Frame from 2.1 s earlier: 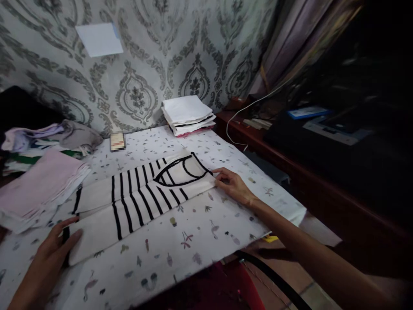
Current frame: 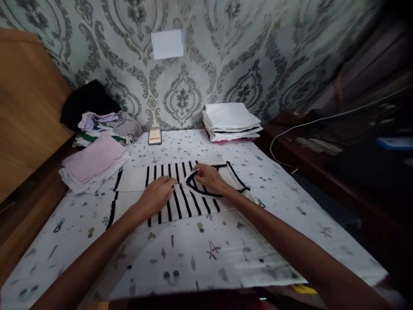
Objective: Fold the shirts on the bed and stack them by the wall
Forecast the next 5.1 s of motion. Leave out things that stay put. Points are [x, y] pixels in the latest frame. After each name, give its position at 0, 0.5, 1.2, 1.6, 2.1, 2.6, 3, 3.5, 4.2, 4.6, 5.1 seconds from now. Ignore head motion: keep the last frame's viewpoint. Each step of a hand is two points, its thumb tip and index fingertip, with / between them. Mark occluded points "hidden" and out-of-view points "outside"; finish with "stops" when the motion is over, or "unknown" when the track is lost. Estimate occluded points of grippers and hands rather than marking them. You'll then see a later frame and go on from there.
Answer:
left hand: [171, 187]/[177, 186] [181, 164]/[184, 163] [180, 162]/[182, 162] [186, 197]/[190, 196] [183, 201]/[187, 197] [175, 201]/[180, 195] [129, 197]/[130, 186] [157, 194]/[158, 180] [184, 216]/[191, 211] [183, 213]/[191, 209] [189, 205]/[195, 198]
right hand: [198, 176]/[193, 170] [225, 155]/[227, 160] [219, 153]/[220, 154] [192, 178]/[195, 182] [192, 177]/[191, 178] [183, 178]/[178, 175] [177, 193]/[173, 178] [193, 176]/[188, 173] [192, 186]/[186, 183] [213, 182]/[206, 176] [253, 193]/[248, 189]

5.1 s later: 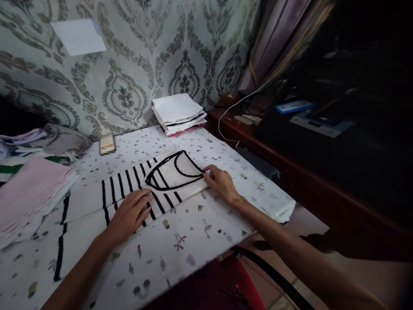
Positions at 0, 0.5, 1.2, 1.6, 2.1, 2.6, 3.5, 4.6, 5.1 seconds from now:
white top with black stripes: [137, 189] [135, 190] [128, 201] [127, 201] [134, 197] [138, 194] [156, 184] stops
left hand: [148, 208]/[155, 198] [146, 210]/[153, 199] [105, 227]/[102, 207] [57, 234]/[56, 219] [71, 196]/[75, 192] [68, 188]/[70, 184] [133, 169]/[136, 167] [138, 161]/[137, 166] [140, 159]/[140, 163]
right hand: [204, 174]/[201, 172] [199, 172]/[199, 169] [126, 201]/[129, 184] [126, 201]/[126, 187] [66, 272]/[67, 270] [88, 241]/[83, 240] [145, 201]/[147, 203] [152, 177]/[150, 178] [148, 176]/[149, 178]

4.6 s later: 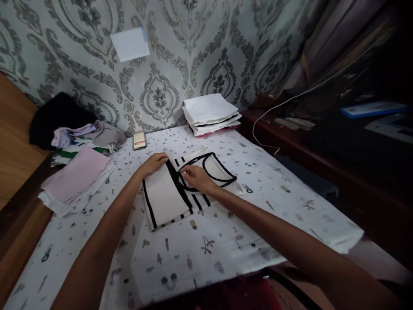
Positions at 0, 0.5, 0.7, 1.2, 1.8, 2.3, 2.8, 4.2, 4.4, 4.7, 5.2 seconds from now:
white top with black stripes: [183, 187] [184, 186] [184, 186] [186, 189] [182, 183] [181, 188] [186, 184] [211, 176] [214, 177] [211, 181] [209, 176]
left hand: [169, 159]/[168, 164] [170, 158]/[170, 161] [164, 156]/[166, 158] [167, 174]/[172, 174] [169, 215]/[173, 216] [166, 210]/[165, 188] [142, 193]/[140, 187] [224, 164]/[212, 156] [226, 167]/[214, 157] [201, 155]/[200, 149] [197, 147]/[197, 148]
right hand: [182, 176]/[180, 177] [178, 175]/[179, 177] [178, 175]/[180, 178] [181, 179]/[186, 184] [182, 189]/[183, 189] [168, 180]/[165, 173] [158, 177]/[157, 168] [232, 146]/[211, 149] [225, 146]/[218, 145] [216, 161]/[210, 153] [209, 182]/[206, 168]

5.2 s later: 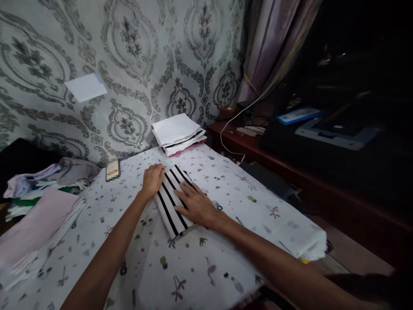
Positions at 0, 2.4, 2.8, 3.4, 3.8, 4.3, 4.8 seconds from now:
white top with black stripes: [177, 198] [171, 196] [173, 162] [175, 123] [177, 121] [169, 125] [169, 125]
pink cartoon T-shirt: [34, 227] [34, 227] [34, 227] [34, 227] [34, 227] [32, 225] [21, 232]
left hand: [164, 170]/[165, 171] [149, 199]/[152, 202] [156, 169]/[152, 164] [164, 128]/[158, 126] [156, 151]/[152, 146] [61, 216]/[64, 211] [56, 216]/[64, 214]
right hand: [175, 207]/[173, 191] [184, 177]/[188, 177] [187, 147]/[186, 148] [190, 118]/[190, 118] [172, 134]/[170, 129] [167, 157]/[165, 155] [122, 216]/[113, 207]

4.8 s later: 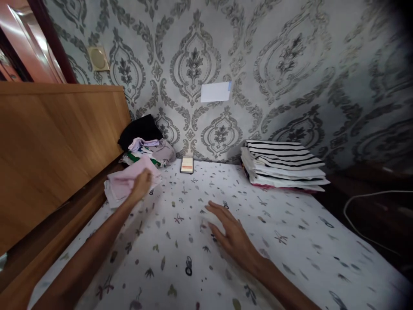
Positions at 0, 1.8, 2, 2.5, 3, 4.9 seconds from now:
pink cartoon T-shirt: [132, 177] [214, 254] [211, 263] [212, 265] [210, 267] [227, 283]
left hand: [153, 180]/[156, 182] [161, 174]/[163, 173] [165, 209]/[165, 205] [159, 204]/[158, 207] [162, 202]/[157, 203] unknown
right hand: [212, 223]/[204, 207] [316, 204]/[311, 199] [298, 253]/[283, 236] [277, 297]/outside [261, 301]/[249, 308] outside

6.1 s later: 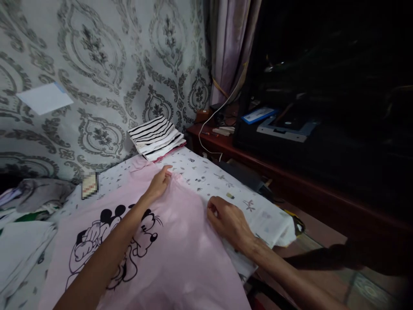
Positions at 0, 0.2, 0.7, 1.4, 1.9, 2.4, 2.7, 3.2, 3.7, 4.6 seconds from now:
pink cartoon T-shirt: [145, 245] [143, 244] [144, 232] [138, 238] [135, 254] [128, 250] [124, 268] [115, 278] [110, 285] [109, 282]
left hand: [168, 177]/[172, 168] [160, 176]/[164, 173] [146, 163]/[145, 160] [154, 179]/[156, 170] [136, 208]/[139, 195] [174, 236]/[177, 216] [217, 280]/[221, 250] outside/[184, 293] outside outside
right hand: [210, 210]/[208, 214] [183, 205]/[180, 208] [159, 192]/[158, 185] [159, 190]/[159, 180] [160, 189]/[159, 182] [253, 285]/[246, 282] outside outside outside outside

